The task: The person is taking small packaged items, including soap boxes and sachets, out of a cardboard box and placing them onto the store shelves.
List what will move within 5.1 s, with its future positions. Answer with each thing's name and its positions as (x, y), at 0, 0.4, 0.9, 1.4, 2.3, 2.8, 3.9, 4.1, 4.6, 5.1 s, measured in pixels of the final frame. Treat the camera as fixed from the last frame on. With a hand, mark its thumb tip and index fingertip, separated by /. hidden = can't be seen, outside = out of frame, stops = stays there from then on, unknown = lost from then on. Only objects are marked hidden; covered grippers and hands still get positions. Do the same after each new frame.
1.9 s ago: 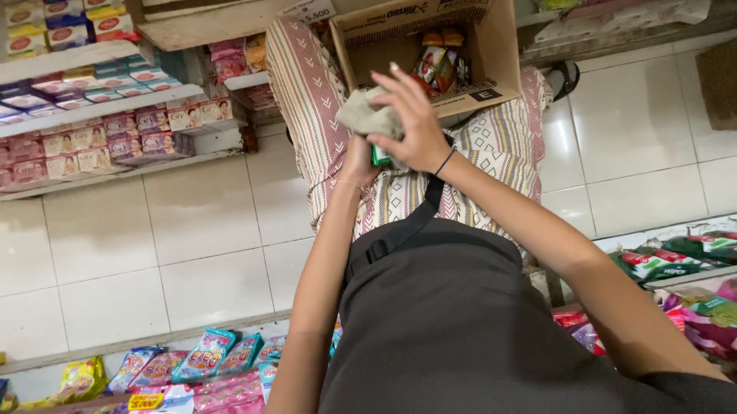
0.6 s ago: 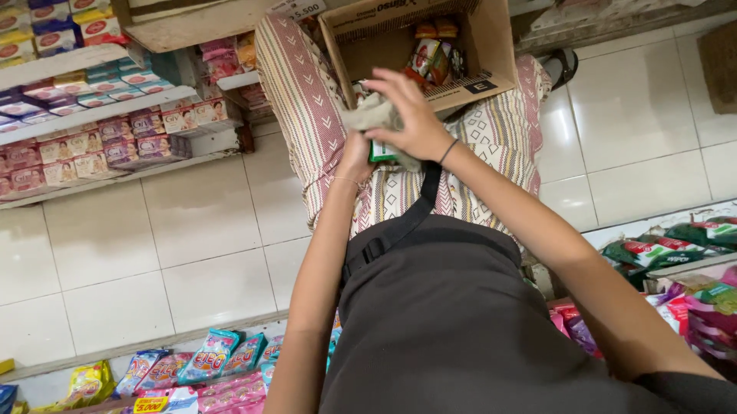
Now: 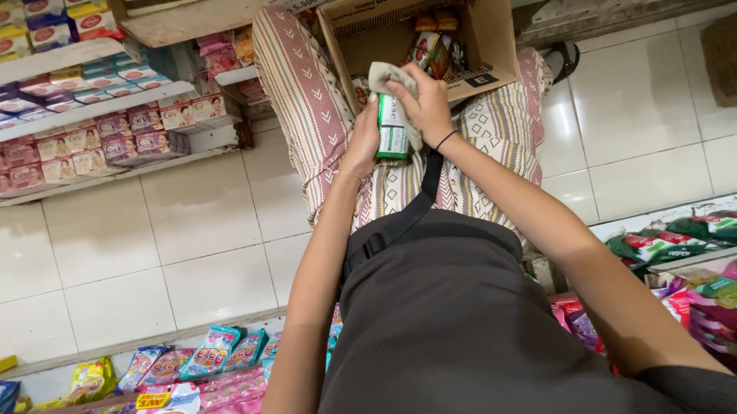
green and white Dove sachet bundle: (390, 125) (367, 103) (359, 90) (375, 97) (347, 101) (350, 107) (383, 140) (388, 137) (389, 134) (391, 130)
beige cloth: (394, 87) (407, 81) (383, 102) (410, 73) (368, 120) (375, 103) (374, 102) (384, 89) stops
left hand: (373, 99)/(394, 104) (357, 92)/(362, 76) (359, 94)/(345, 68) (367, 97)/(354, 73) (341, 94)/(353, 67) (339, 98)/(363, 80) (376, 106)/(388, 103) (377, 109)/(390, 117) (394, 139)/(400, 107) (399, 133)/(397, 100)
right hand: (386, 85)/(392, 81) (406, 74)/(406, 72) (369, 109)/(393, 80) (402, 73)/(406, 79) (353, 144)/(379, 81) (369, 110)/(377, 107) (377, 103)/(389, 91) (392, 83)/(398, 87) (386, 105)/(399, 74) (394, 81)/(409, 84)

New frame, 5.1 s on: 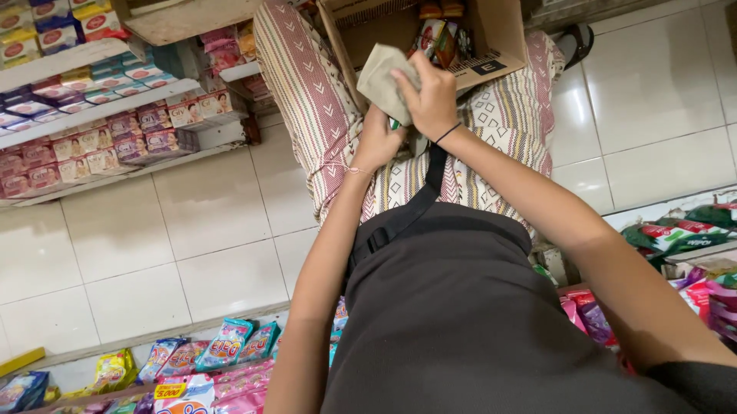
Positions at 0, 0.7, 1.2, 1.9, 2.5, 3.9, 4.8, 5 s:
green and white Dove sachet bundle: (393, 121) (387, 121) (387, 98) (355, 91) (350, 101) (389, 123) (360, 87) (366, 89)
beige cloth: (387, 83) (387, 92) (419, 60) (375, 119) (381, 113) (418, 66) (364, 107) (365, 114)
left hand: (401, 124)/(398, 90) (391, 124)/(387, 103) (403, 105)/(387, 78) (347, 87)/(382, 69) (340, 90)/(377, 83) (377, 91)/(396, 102) (365, 96)/(380, 92) (361, 91)/(382, 87)
right hand: (393, 70)/(409, 73) (387, 84)/(404, 75) (426, 44)/(439, 52) (361, 126)/(392, 66) (373, 110)/(387, 100) (417, 54)/(433, 44) (368, 138)/(377, 111) (376, 130)/(376, 123)

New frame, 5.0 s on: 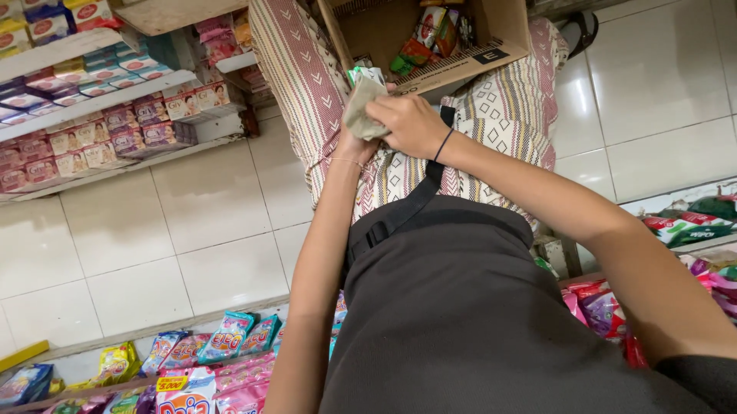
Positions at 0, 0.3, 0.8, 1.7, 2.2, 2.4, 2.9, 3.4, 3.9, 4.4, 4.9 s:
green and white Dove sachet bundle: (366, 83) (367, 90) (382, 105) (362, 82) (368, 73) (361, 73) (361, 77) (368, 75) (379, 83) (384, 80) (388, 88)
beige cloth: (365, 109) (360, 150) (388, 69) (375, 102) (379, 90) (383, 76) (384, 77) (391, 78) (412, 90) (432, 66) (376, 94)
left hand: (361, 84)/(382, 80) (344, 74)/(377, 64) (353, 81)/(378, 71) (347, 74)/(351, 53) (364, 88)/(347, 66) (361, 83)/(346, 64) (360, 84)/(346, 65) (371, 86)/(364, 67) (379, 88)/(376, 70) (376, 89)/(362, 65) (370, 81)/(379, 59)
right hand: (377, 125)/(376, 118) (383, 154)/(379, 149) (372, 107)/(404, 55) (366, 127)/(371, 91) (379, 112)/(371, 61) (379, 109)/(388, 46) (373, 107)/(401, 57) (380, 97)/(410, 68) (400, 68)/(418, 53) (430, 46)/(444, 29) (369, 120)/(377, 73)

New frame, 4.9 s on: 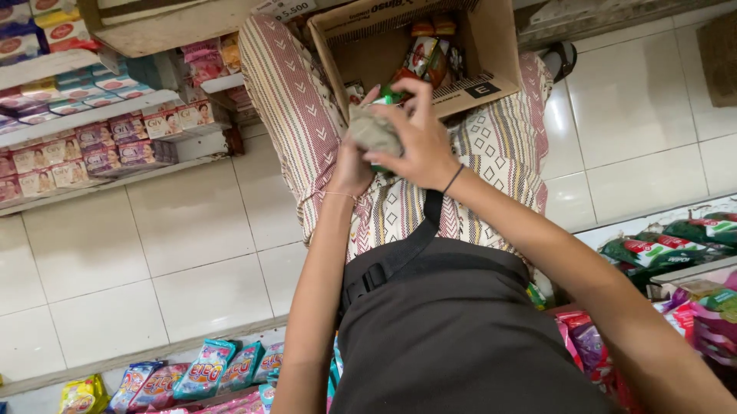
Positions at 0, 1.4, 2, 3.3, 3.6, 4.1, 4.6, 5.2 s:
green and white Dove sachet bundle: (383, 121) (389, 144) (383, 134) (395, 143) (396, 144) (400, 136) (365, 81) (357, 106)
beige cloth: (374, 131) (392, 123) (390, 150) (415, 120) (409, 141) (417, 140) (406, 58) (430, 33)
left hand: (366, 115)/(375, 92) (378, 127)/(391, 121) (371, 124)/(385, 113) (402, 142)/(393, 123) (402, 147)/(396, 120) (404, 132)/(400, 114) (370, 85)/(339, 74) (360, 103)/(336, 88)
right hand: (367, 157)/(375, 111) (391, 131)/(392, 108) (378, 159)/(380, 126) (390, 106)/(429, 49) (389, 138)/(393, 106) (405, 87)/(408, 104) (409, 76)/(405, 66) (429, 31)/(425, 40)

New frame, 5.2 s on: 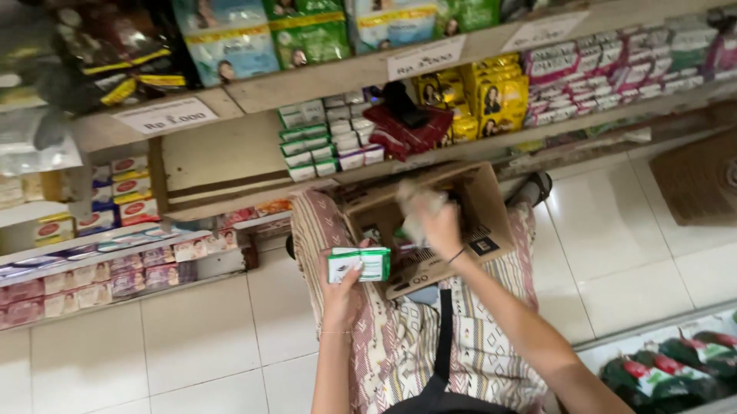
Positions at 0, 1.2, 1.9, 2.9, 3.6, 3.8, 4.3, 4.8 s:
green and white Dove sachet bundle: (358, 266) (338, 260) (329, 247) (323, 250) (326, 235) (333, 247) (348, 272) (361, 293)
beige cloth: (417, 207) (413, 115) stops
dark red striped cloth: (409, 130) (402, 182) (339, 281) (350, 260) (326, 281) (342, 252) (333, 249) (358, 248)
left hand: (361, 266)/(340, 248) (315, 250)/(341, 229) (310, 256)/(331, 225) (312, 243)/(337, 221) (306, 268)/(320, 222) (309, 247)/(331, 223) (313, 249)/(344, 237) (355, 258)/(360, 253)
right hand: (416, 202)/(413, 205) (418, 196)/(424, 178) (335, 300)/(328, 267) (341, 265)/(352, 235) (318, 304)/(309, 266) (330, 284)/(322, 250) (327, 264)/(325, 225) (347, 234)/(355, 223)

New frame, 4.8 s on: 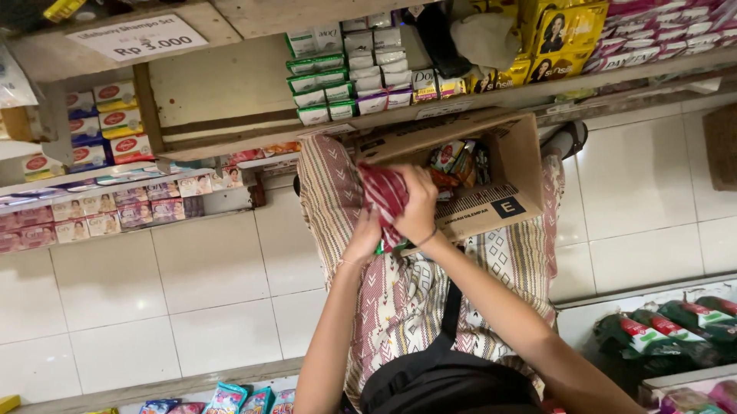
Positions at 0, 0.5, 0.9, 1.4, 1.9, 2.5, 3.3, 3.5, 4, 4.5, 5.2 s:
green and white Dove sachet bundle: (380, 239) (398, 220) (363, 204) (353, 186) (355, 188) (349, 191) (380, 205) (387, 208) (373, 192) (372, 183) (373, 178)
dark red striped cloth: (385, 198) (427, 228) (440, 214) (384, 198) (385, 209) (405, 204) (371, 193) (389, 161) (387, 55) (377, 33) (377, 33)
left hand: (377, 202)/(382, 196) (400, 216)/(405, 199) (355, 193)/(352, 180) (356, 189)/(349, 173) (353, 190)/(360, 171) (331, 190)/(350, 173) (370, 189)/(388, 185) (374, 193)/(383, 180) (367, 192)/(377, 175) (346, 177)/(376, 159) (346, 180)/(352, 152)
right hand: (374, 181)/(384, 169) (405, 230)/(427, 203) (457, 222)/(450, 214) (371, 191)/(390, 173) (371, 209)/(388, 187) (384, 204)/(395, 181) (359, 182)/(376, 164) (380, 150)/(397, 134) (428, 27)/(436, 2) (444, 68)/(437, 40) (364, 192)/(381, 166)

